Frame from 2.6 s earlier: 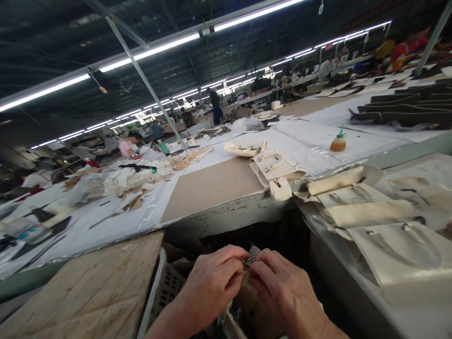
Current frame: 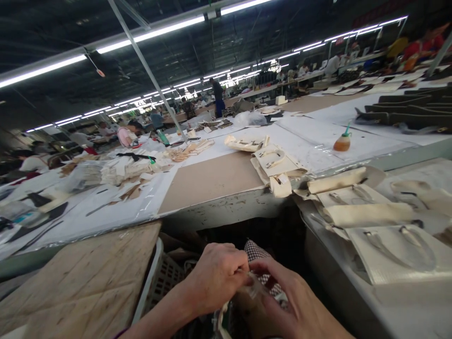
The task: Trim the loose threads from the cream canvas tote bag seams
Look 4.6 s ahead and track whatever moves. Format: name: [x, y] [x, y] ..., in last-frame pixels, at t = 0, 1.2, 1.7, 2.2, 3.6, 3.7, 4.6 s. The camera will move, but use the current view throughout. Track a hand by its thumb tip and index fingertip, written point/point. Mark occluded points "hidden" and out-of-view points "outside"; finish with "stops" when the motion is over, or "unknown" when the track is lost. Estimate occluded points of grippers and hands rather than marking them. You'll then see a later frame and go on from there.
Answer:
cream canvas tote bag: [247, 311] [237, 317] [240, 311] [233, 306] [232, 305] [232, 305] [242, 300]
left hand: [246, 279]/[240, 281] [237, 282]/[240, 279] [234, 282]/[238, 283] [236, 274]/[238, 279] [216, 273]/[225, 280] [215, 274]/[225, 281] [226, 270]/[230, 276]

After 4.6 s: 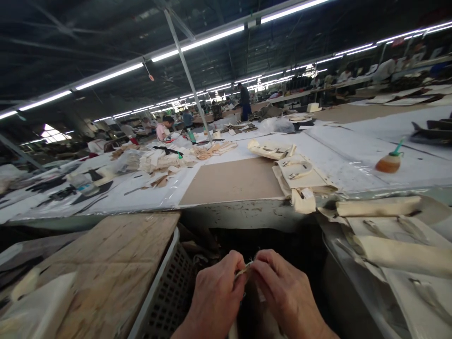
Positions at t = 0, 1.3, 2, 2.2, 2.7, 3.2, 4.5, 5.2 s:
cream canvas tote bag: [251, 309] [252, 310] [255, 311] [254, 311] [254, 311] [254, 311] [254, 313] [248, 322]
left hand: [237, 274]/[241, 281] [241, 274]/[244, 284] [240, 273]/[244, 283] [240, 274]/[245, 284] [242, 271]/[245, 283] [240, 274]/[244, 284] [245, 267]/[247, 277] [235, 280]/[239, 297]
right hand: [260, 268]/[252, 272] [259, 269]/[255, 275] [262, 273]/[253, 271] [262, 271]/[254, 271] [261, 271]/[257, 279] [259, 271]/[252, 278] [258, 272]/[257, 280] [255, 276]/[263, 278]

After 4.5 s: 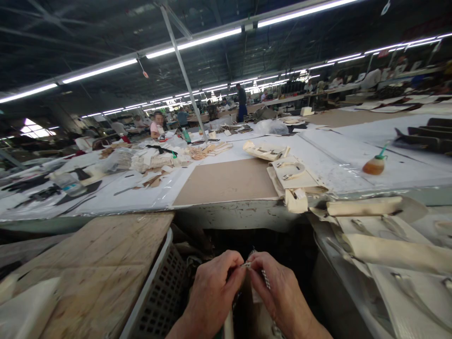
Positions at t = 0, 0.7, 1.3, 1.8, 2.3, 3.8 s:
cream canvas tote bag: [249, 311] [243, 320] [246, 292] [249, 321] [256, 319] [250, 316]
left hand: [239, 266]/[242, 276] [230, 279]/[233, 295] [232, 277]/[231, 287] [241, 272]/[241, 286] [247, 268]/[244, 281] [243, 273]/[245, 279]
right hand: [252, 270]/[252, 278] [250, 274]/[257, 276] [246, 275]/[254, 279] [260, 289]/[251, 268] [274, 310]/[279, 331] [265, 292]/[271, 309]

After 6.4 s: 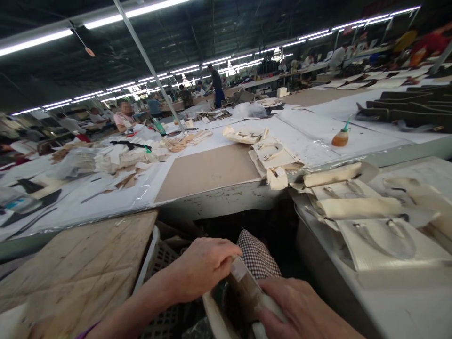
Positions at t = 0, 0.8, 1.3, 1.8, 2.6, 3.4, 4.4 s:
cream canvas tote bag: [239, 303] outside [233, 311] [217, 286] [209, 281] [226, 288] [237, 289]
left hand: [231, 259]/[243, 264] [249, 299]/[249, 295] [224, 270]/[235, 246] [198, 273]/[206, 261] [202, 252]/[205, 259] [216, 266]/[220, 270] [210, 272]/[218, 267]
right hand: [266, 309]/[261, 315] [258, 306]/[254, 317] [255, 300]/[251, 312] [239, 278]/[231, 283] [232, 274]/[221, 276] [223, 256]/[226, 274] [227, 247]/[226, 260]

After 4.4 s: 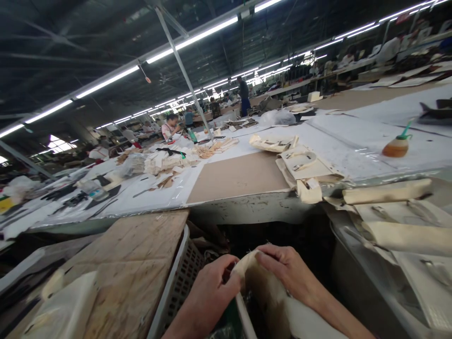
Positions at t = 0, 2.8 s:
cream canvas tote bag: [267, 301] [262, 291]
left hand: [240, 276]/[246, 274] [220, 261]/[219, 263]
right hand: [257, 254]/[254, 268] [292, 274]/[287, 288]

